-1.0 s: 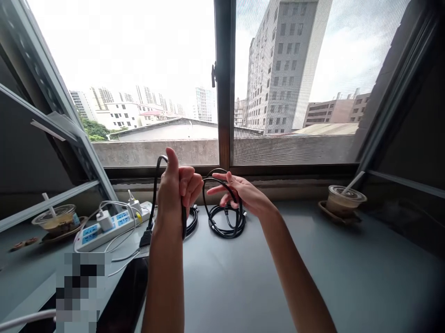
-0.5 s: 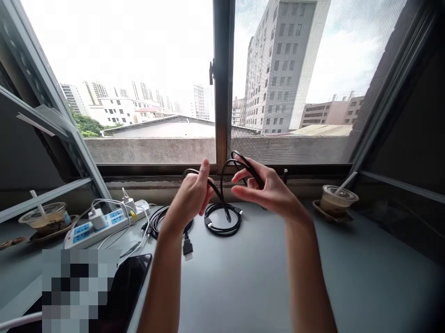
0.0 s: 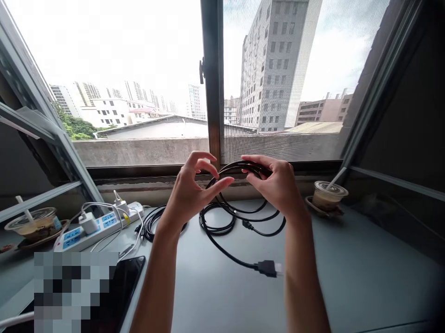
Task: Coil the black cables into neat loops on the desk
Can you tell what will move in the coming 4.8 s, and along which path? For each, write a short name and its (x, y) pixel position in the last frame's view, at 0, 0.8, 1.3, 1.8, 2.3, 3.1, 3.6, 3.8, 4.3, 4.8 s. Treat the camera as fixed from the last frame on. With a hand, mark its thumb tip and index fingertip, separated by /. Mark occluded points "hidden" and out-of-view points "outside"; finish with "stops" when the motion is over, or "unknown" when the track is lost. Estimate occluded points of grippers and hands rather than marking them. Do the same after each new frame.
black HDMI cable: (245, 199) (218, 175) (238, 186) (239, 160) (214, 171) (217, 180) (226, 174) (226, 178) (210, 179) (184, 183)
left hand: (231, 181)/(218, 163) (195, 160)/(189, 183) (231, 187)/(230, 204) (216, 167)/(230, 183) (184, 159)/(187, 177) (199, 161)/(188, 179) (211, 161)/(204, 159) (191, 157)/(206, 155) (199, 159)/(197, 173) (145, 148)/(148, 146)
right hand: (248, 174)/(240, 158) (230, 164)/(235, 168) (221, 182)/(247, 200) (250, 167)/(265, 180) (226, 163)/(236, 140) (227, 161)/(226, 145) (239, 153)/(235, 149) (241, 156)/(232, 147) (235, 155)/(229, 157) (201, 181)/(209, 184)

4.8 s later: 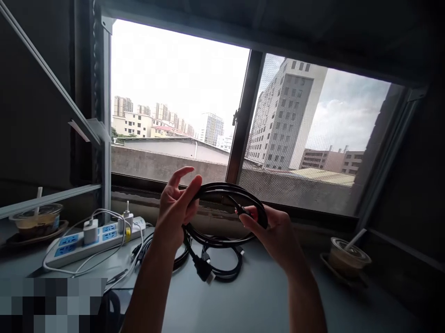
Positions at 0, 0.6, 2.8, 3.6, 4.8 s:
black HDMI cable: (224, 216) hidden (254, 235) (234, 245) (230, 253)
left hand: (204, 178)/(197, 174) (222, 192)/(219, 182) (243, 209)/(234, 222) (242, 204)/(239, 226) (222, 252)/(216, 254)
right hand: (240, 217)/(241, 220) (268, 214)/(264, 236) (280, 204)/(280, 196) (259, 209)/(262, 220) (242, 250)/(243, 247)

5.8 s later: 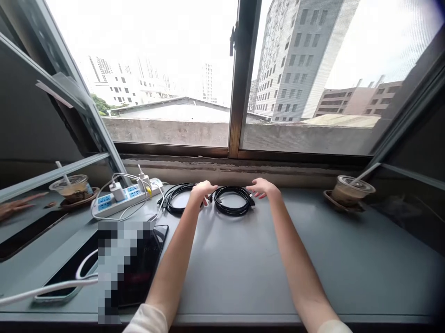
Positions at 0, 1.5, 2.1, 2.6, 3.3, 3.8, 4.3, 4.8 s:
black HDMI cable: (181, 199) (188, 172) (178, 153) (198, 153) (265, 172) (255, 193) (257, 188) (258, 181)
left hand: (219, 187)/(213, 192) (178, 146)/(176, 149) (209, 122)/(197, 133) (217, 121)/(204, 131) (203, 129)/(210, 135) (274, 158)/(274, 198) (264, 151)/(267, 169) (210, 129)/(217, 141)
right hand: (248, 187)/(250, 187) (282, 150)/(280, 142) (220, 194)/(226, 197) (226, 176)/(221, 171) (347, 135)/(327, 136) (264, 158)/(268, 140) unknown

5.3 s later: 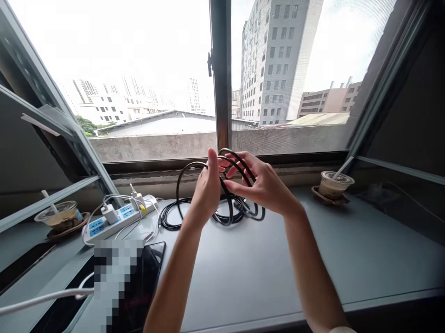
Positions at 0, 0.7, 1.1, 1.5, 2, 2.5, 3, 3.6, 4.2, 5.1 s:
black HDMI cable: (222, 187) (236, 198) (273, 189) (258, 190) (245, 169) (262, 156) (252, 155) (233, 174) (237, 177) (226, 181)
left hand: (210, 150)/(232, 167) (242, 170)/(246, 167) (255, 188)/(255, 151) (236, 166)/(238, 172) (220, 159)/(211, 182) (250, 176)/(255, 196) (236, 163)/(243, 174) (218, 159)/(218, 155) (229, 157)/(230, 142) (219, 156)/(222, 149)
right hand: (226, 185)/(227, 158) (250, 170)/(243, 155) (274, 166)/(271, 151) (266, 168)/(261, 148) (249, 157)/(257, 175) (264, 148)/(281, 173) (269, 147)/(277, 169) (239, 158)/(244, 139) (250, 150)/(246, 148) (238, 155)/(240, 155)

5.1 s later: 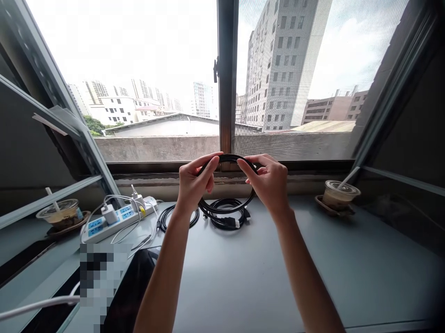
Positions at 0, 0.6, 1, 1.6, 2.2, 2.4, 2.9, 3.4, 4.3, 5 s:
black HDMI cable: (227, 187) (225, 192) (225, 195) (225, 181) (243, 188) (249, 186) (239, 185) (233, 186) (229, 208) (229, 211)
left hand: (220, 161)/(224, 155) (217, 163)/(218, 152) (218, 165)/(217, 164) (207, 151)/(202, 166) (230, 164)/(216, 174) (236, 166)/(225, 172) (237, 189)/(229, 189) (226, 175)/(220, 181) (220, 204)/(218, 202) (221, 192)/(213, 188)
right hand: (239, 161)/(242, 161) (234, 170)/(244, 173) (233, 171)/(236, 188) (227, 175)/(225, 158) (241, 164)/(239, 155) (249, 158)/(247, 154) (246, 165)/(247, 168) (243, 165)/(245, 170) unknown

